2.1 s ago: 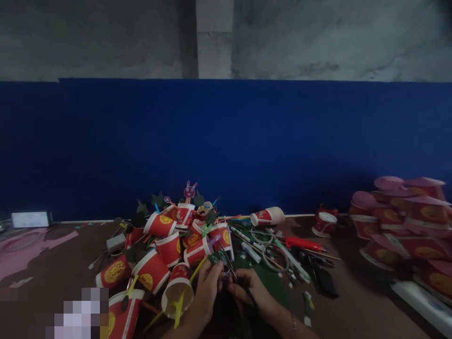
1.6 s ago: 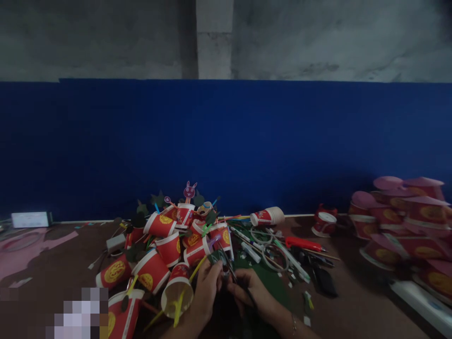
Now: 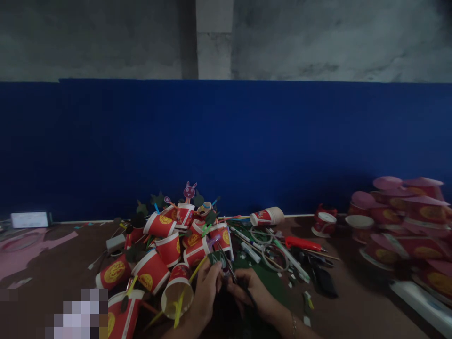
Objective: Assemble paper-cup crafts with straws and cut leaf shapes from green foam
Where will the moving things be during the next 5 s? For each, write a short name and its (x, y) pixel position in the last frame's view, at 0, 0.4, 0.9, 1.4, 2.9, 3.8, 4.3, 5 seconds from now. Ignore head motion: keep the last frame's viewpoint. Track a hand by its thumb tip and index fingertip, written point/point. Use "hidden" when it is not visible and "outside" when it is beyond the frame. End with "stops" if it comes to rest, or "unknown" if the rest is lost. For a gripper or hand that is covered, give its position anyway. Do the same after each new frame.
left hand: (220, 261)/(218, 272) (224, 263)/(224, 268) (224, 265)/(222, 274) (223, 261)/(222, 265) stops

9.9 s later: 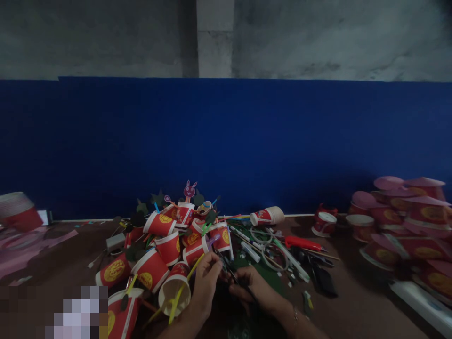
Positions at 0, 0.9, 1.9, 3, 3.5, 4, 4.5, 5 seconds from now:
black-handled scissors: (234, 275) (243, 256) (243, 257) (234, 278) stops
left hand: (222, 261)/(220, 267) (223, 260)/(223, 265) (237, 270)/(230, 276) (223, 259)/(220, 266) stops
right hand: (227, 293)/(235, 293) (237, 261)/(235, 261) (240, 264)/(240, 268) (223, 290)/(225, 287) (224, 289)/(223, 283) (224, 284)/(223, 281) (224, 285)/(229, 287) (223, 284)/(229, 288)

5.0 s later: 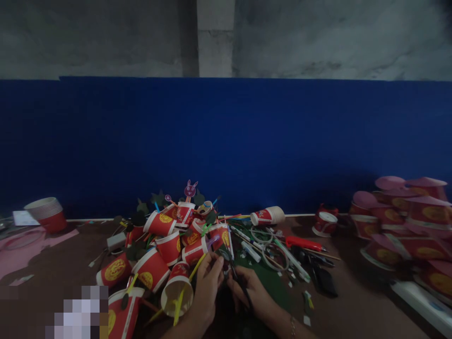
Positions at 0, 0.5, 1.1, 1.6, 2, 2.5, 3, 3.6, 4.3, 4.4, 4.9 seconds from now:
black-handled scissors: (234, 274) (235, 274) (234, 275) (235, 274) (234, 273) (235, 273) (234, 273) (243, 263) (244, 260) (242, 262) (233, 275)
small green foam piece: (223, 254) (223, 254) (223, 255) (223, 256) (224, 256) (224, 256) (224, 256) (232, 273) (229, 262) (227, 261) (223, 254)
left hand: (224, 257)/(220, 265) (225, 259)/(223, 262) (224, 257)/(220, 260) (225, 259)/(221, 266) (225, 258)/(222, 264) (223, 260)/(223, 262) (223, 259)/(220, 258) (237, 278)/(232, 285) (231, 265)/(228, 269) (229, 263)/(227, 267) (224, 257)/(222, 263)
right hand: (224, 283)/(229, 287) (224, 286)/(229, 287) (224, 284)/(230, 288) (225, 283)/(231, 286) (225, 284)/(233, 287) (225, 284)/(232, 287) (225, 286)/(235, 288) (234, 268)/(237, 272) (235, 264)/(238, 269) (233, 269)/(235, 273) (227, 288)/(227, 287)

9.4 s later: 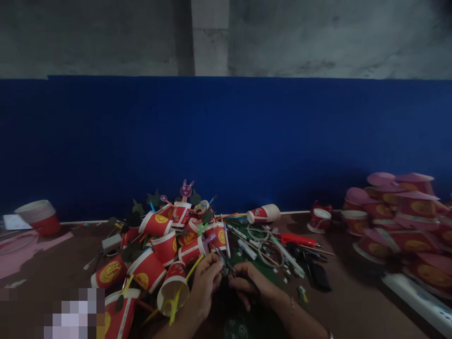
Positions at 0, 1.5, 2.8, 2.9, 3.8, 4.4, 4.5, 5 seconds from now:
black-handled scissors: (232, 270) (247, 249) (255, 249) (254, 250) (241, 261) (228, 276) stops
green foam sheet with round printed patterns: (237, 328) (247, 288) (243, 262) (242, 264) (220, 251) (210, 247) (212, 247) (215, 248)
left hand: (223, 260)/(219, 268) (231, 275)/(228, 280) (238, 270)/(239, 259) (239, 272)/(238, 261) (223, 262)/(224, 264) (211, 258)/(210, 259) (213, 259)/(211, 259) (216, 259)/(215, 261)
right hand: (229, 281)/(231, 288) (241, 264)/(238, 256) (244, 254)/(248, 243) (242, 256)/(246, 245) (230, 269)/(232, 267) (222, 292)/(215, 282) (222, 291)/(215, 282) (218, 288)/(224, 286)

